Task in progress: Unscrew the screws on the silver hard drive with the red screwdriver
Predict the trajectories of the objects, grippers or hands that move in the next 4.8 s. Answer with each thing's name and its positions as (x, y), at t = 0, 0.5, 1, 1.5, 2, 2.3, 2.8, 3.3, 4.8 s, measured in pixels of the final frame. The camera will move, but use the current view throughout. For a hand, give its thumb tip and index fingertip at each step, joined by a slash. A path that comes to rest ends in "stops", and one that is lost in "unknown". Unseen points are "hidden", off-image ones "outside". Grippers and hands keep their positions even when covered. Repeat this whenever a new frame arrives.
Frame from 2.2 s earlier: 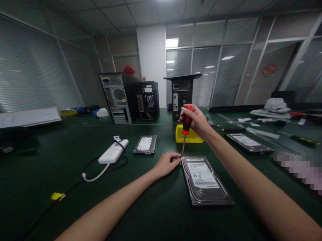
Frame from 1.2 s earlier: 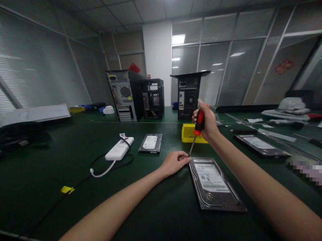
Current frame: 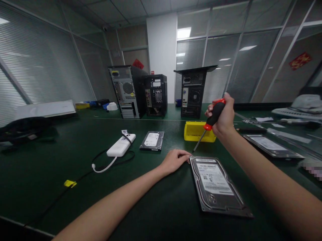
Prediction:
red and black screwdriver: (211, 121) (206, 123) (205, 123) (205, 123) (205, 124) (205, 124) (201, 123) (197, 123) (195, 123)
right hand: (231, 90)/(216, 103) (226, 91)/(208, 105) (223, 92)/(207, 106) (221, 93)/(206, 107) (221, 92)/(205, 106) (220, 93)/(206, 107) (213, 96)/(201, 106) (202, 100)/(196, 104) (188, 103)/(195, 104)

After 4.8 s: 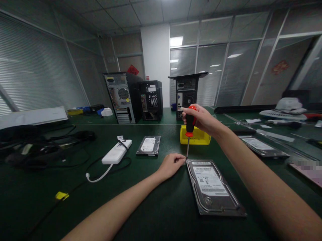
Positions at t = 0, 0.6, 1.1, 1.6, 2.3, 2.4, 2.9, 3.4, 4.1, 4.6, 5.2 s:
right hand: (182, 109)/(189, 109) (186, 109)/(185, 109) (192, 111)/(185, 109) (188, 114)/(191, 109) (185, 116)/(189, 106) (184, 115)/(188, 107) (183, 114)/(184, 110) (184, 118)/(187, 110) (184, 115)/(187, 110) (186, 110)/(190, 109) (187, 109)/(191, 107)

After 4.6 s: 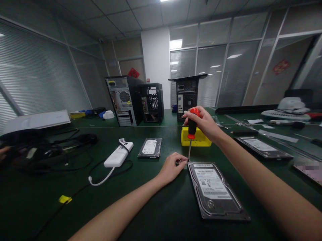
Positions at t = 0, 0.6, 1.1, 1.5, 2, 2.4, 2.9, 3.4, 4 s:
right hand: (186, 113)/(190, 112) (187, 112)/(192, 110) (188, 111)/(197, 111) (192, 108)/(201, 106) (195, 105)/(202, 102) (194, 105)/(202, 103) (193, 105)/(197, 106) (194, 104)/(197, 108) (192, 106)/(195, 109)

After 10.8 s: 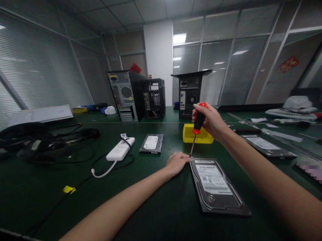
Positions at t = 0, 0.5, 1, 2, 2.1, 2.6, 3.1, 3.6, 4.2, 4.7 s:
red and black screwdriver: (198, 125) (198, 125) (197, 126) (197, 125) (198, 124) (199, 122) (201, 116) (192, 127) (216, 119) (226, 124)
right hand: (194, 105)/(196, 108) (194, 106)/(196, 108) (193, 106)/(195, 109) (193, 106)/(195, 109) (194, 105)/(196, 108) (199, 100)/(203, 104) (201, 103)/(206, 96) (189, 111)/(193, 108) (207, 105)/(214, 100) (215, 108)/(218, 105)

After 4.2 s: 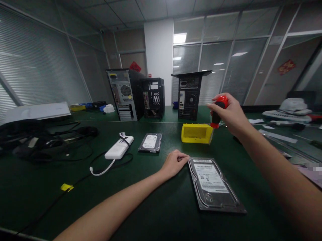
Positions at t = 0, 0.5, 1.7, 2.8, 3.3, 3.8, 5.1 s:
red and black screwdriver: (215, 119) (225, 125) (200, 127) stops
right hand: (206, 106)/(214, 101) (214, 109)/(217, 106) (197, 112)/(202, 107) (196, 112)/(201, 108) (196, 112)/(201, 108) (198, 111)/(202, 107) (198, 109)/(202, 105)

